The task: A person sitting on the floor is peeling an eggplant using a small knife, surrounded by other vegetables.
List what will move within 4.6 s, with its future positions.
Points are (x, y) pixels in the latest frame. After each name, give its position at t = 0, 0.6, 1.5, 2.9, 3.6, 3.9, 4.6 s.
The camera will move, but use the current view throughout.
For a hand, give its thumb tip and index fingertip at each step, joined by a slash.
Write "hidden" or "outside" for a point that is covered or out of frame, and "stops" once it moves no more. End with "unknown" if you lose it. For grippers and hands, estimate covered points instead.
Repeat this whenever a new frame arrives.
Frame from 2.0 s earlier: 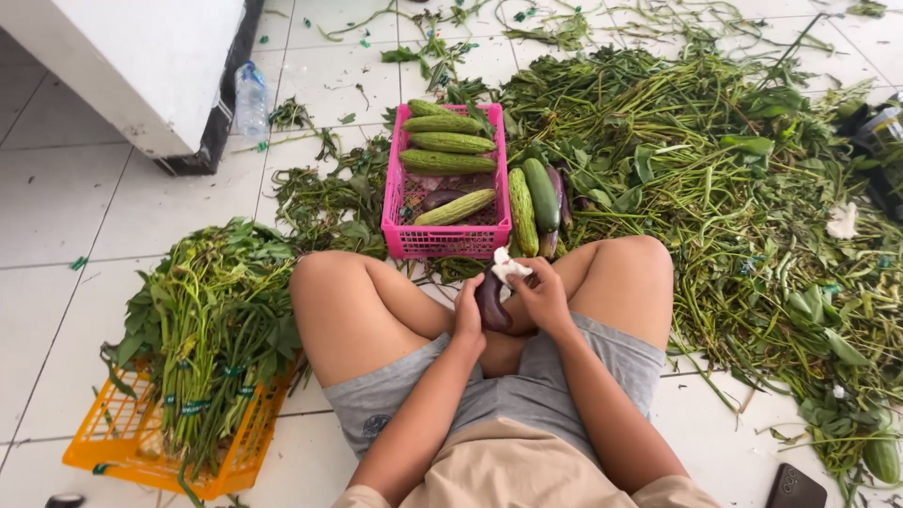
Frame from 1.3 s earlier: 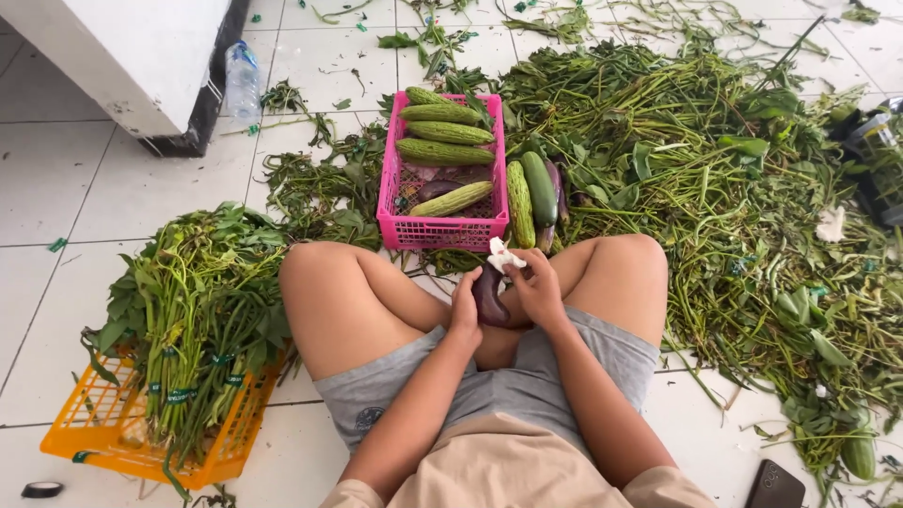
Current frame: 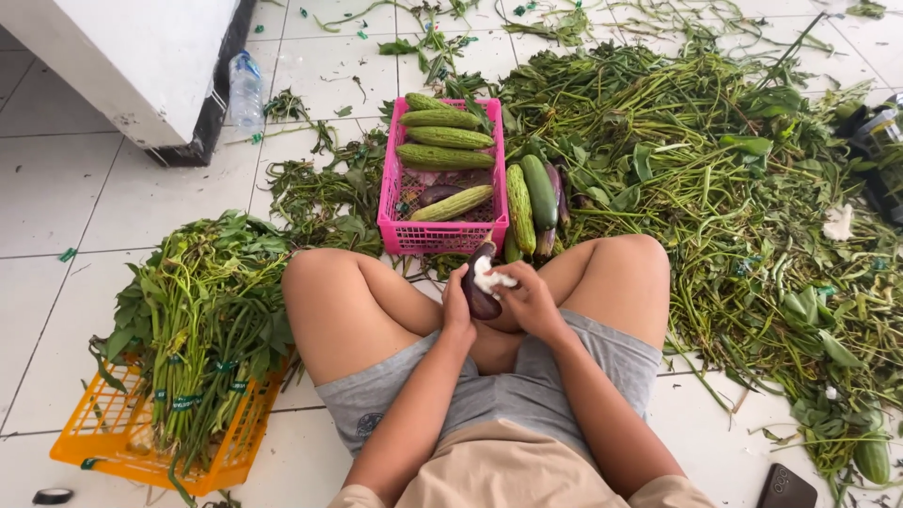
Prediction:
crumpled white tissue: (490, 277) (514, 257) (497, 267) (476, 288) (525, 251) (478, 288) (473, 300)
left hand: (464, 265)/(470, 268) (480, 267)/(484, 268) (474, 267)/(478, 272) (457, 261)/(461, 266) (489, 273)/(494, 270) (463, 266)/(468, 269) (452, 262)/(458, 267)
right hand: (492, 289)/(490, 276) (518, 268)/(517, 258) (502, 277)/(502, 267) (488, 295)/(478, 287) (529, 258)/(528, 250) (490, 302)/(482, 286) (491, 306)/(476, 299)

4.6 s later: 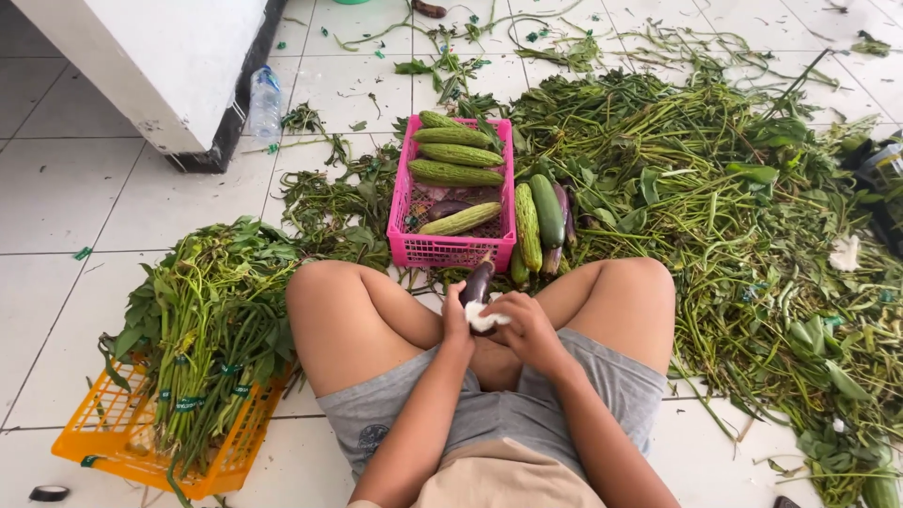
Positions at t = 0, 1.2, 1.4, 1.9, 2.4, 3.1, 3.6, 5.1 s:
dark purple eggplant: (477, 292) (482, 291) (496, 314) (492, 308) (483, 301) (489, 306) (487, 308) (494, 311)
crumpled white tissue: (483, 317) (475, 302) (510, 274) (503, 293) (490, 302) (501, 293) (492, 297) (508, 281)
left hand: (462, 280)/(467, 284) (465, 280)/(473, 286) (485, 288)/(491, 288) (477, 284)/(484, 284) (466, 283)/(472, 282) (475, 285)/(483, 285) (473, 287)/(478, 288) (483, 288)/(488, 289)
right hand: (499, 324)/(485, 317) (489, 311)/(478, 302) (518, 283)/(511, 273) (511, 302)/(502, 292) (498, 311)/(491, 305) (508, 300)/(500, 290) (497, 308)/(489, 299) (517, 285)/(529, 282)

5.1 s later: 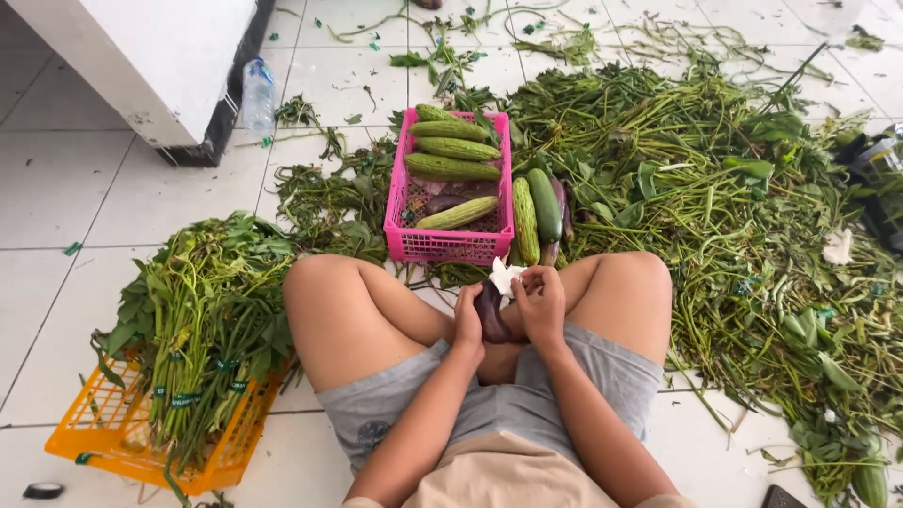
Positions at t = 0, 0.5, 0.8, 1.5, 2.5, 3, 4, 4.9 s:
dark purple eggplant: (490, 306) (493, 310) (492, 315) (489, 318) (489, 301) (489, 298) (502, 306) (523, 316)
crumpled white tissue: (504, 277) (496, 281) (487, 284) (480, 290) (480, 299) (483, 296) (499, 293) (524, 272)
left hand: (478, 283)/(484, 284) (480, 283)/(487, 289) (480, 287)/(487, 293) (476, 290)/(482, 297) (472, 286)/(477, 293) (473, 280)/(481, 280) (482, 283)/(491, 278) (505, 291)/(512, 288)
right hand: (513, 280)/(525, 276) (510, 285)/(506, 279) (490, 298)/(495, 281) (490, 305)/(484, 285) (489, 313)/(483, 300) (493, 308)/(488, 300) (513, 299)/(503, 290) (539, 280)/(531, 269)

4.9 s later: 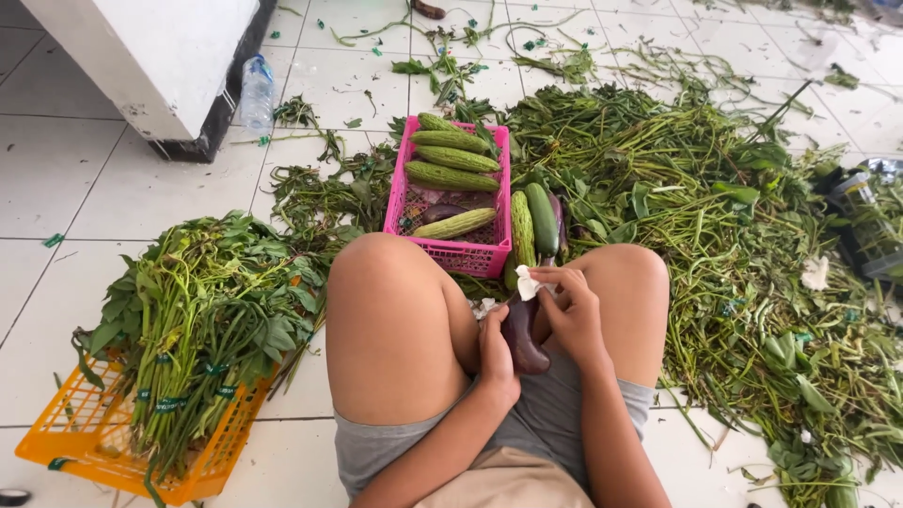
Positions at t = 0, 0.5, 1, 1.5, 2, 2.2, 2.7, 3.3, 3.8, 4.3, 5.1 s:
dark purple eggplant: (521, 326) (489, 290) (473, 316) (482, 318) (466, 299) (475, 316) (471, 305) (471, 312) (476, 316) stops
crumpled white tissue: (526, 282) (482, 317) (474, 292) (493, 286) (467, 311) (488, 287) (469, 311) (476, 301) (494, 289) (495, 288) (482, 302)
left hand: (504, 300)/(511, 298) (468, 287)/(477, 283) (461, 294)/(469, 299) (477, 293)/(484, 295) (452, 290)/(458, 275) (467, 293)/(474, 279) (455, 296)/(462, 288) (456, 294)/(463, 283) (466, 294)/(474, 283) (468, 295)/(476, 286) (464, 296)/(473, 294)
right hand: (541, 291)/(534, 280) (493, 326)/(483, 320) (482, 298)/(474, 286) (500, 295)/(497, 280) (473, 317)/(468, 306) (496, 296)/(492, 283) (478, 319)/(472, 306) (482, 309)/(477, 298) (499, 302)/(497, 287) (501, 300)/(497, 286) (489, 312)/(483, 298)

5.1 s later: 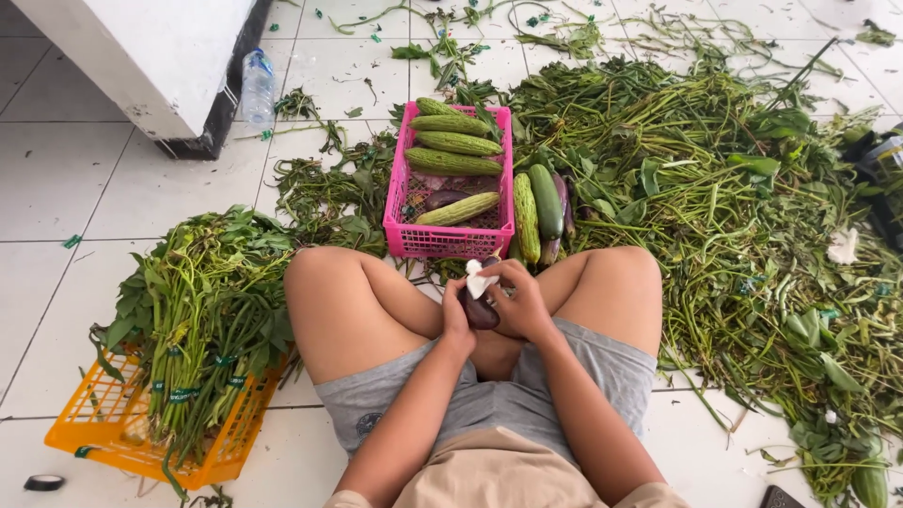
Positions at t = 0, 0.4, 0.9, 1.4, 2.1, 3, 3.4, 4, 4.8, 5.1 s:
crumpled white tissue: (478, 279) (472, 288) (482, 280) (480, 285) (478, 283) (472, 294) (495, 265) (482, 277) (485, 270) (476, 282)
left hand: (464, 276)/(474, 273) (465, 276)/(473, 277) (464, 277)/(474, 271) (463, 276)/(472, 273) (463, 273)/(471, 265) (461, 274)/(467, 268) (474, 279)/(480, 271) (462, 276)/(469, 270) (468, 275)/(476, 269) (461, 271)/(469, 256)
right hand: (487, 289)/(479, 275) (481, 297)/(472, 286) (490, 291)/(483, 275) (485, 292)/(480, 279) (488, 291)/(480, 280) (482, 301)/(473, 291) (500, 278)/(495, 265) (491, 288)/(484, 275) (492, 278)/(487, 266) (486, 290)/(479, 279)

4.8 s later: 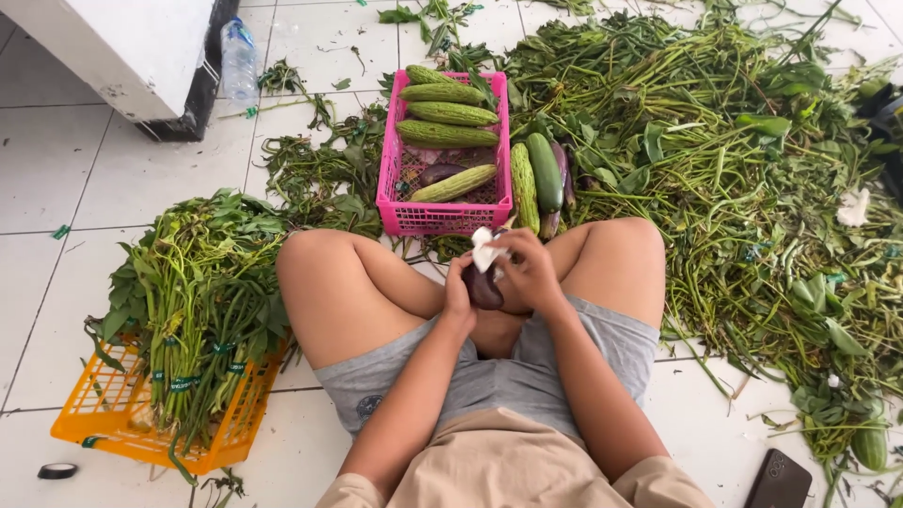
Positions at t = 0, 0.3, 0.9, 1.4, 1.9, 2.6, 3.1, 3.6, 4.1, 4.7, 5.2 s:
dark purple eggplant: (481, 277) (480, 263) (479, 269) (483, 273) (485, 273) (486, 276) (482, 275) (485, 274) (473, 258) (471, 254) (476, 270)
crumpled white tissue: (485, 250) (477, 263) (480, 254) (508, 231) (515, 225) (511, 235) (504, 232) (477, 252) (464, 272) (459, 268) (474, 258)
left hand: (468, 255)/(476, 248) (461, 251)/(469, 235) (461, 255)/(470, 242) (470, 259)/(483, 245) (470, 260)/(483, 247) (471, 261)/(482, 249) (466, 261)/(477, 251) (463, 257)/(474, 252) (451, 254)/(462, 242) stops
right hand: (493, 258)/(488, 246) (487, 271)/(479, 260) (487, 264)/(482, 251) (513, 242)/(513, 230) (517, 235)/(517, 226) (516, 247)/(517, 234) (508, 243)/(507, 229) (484, 262)/(481, 248) (471, 287)/(465, 271) (464, 283)/(459, 271) (480, 270)/(475, 256)

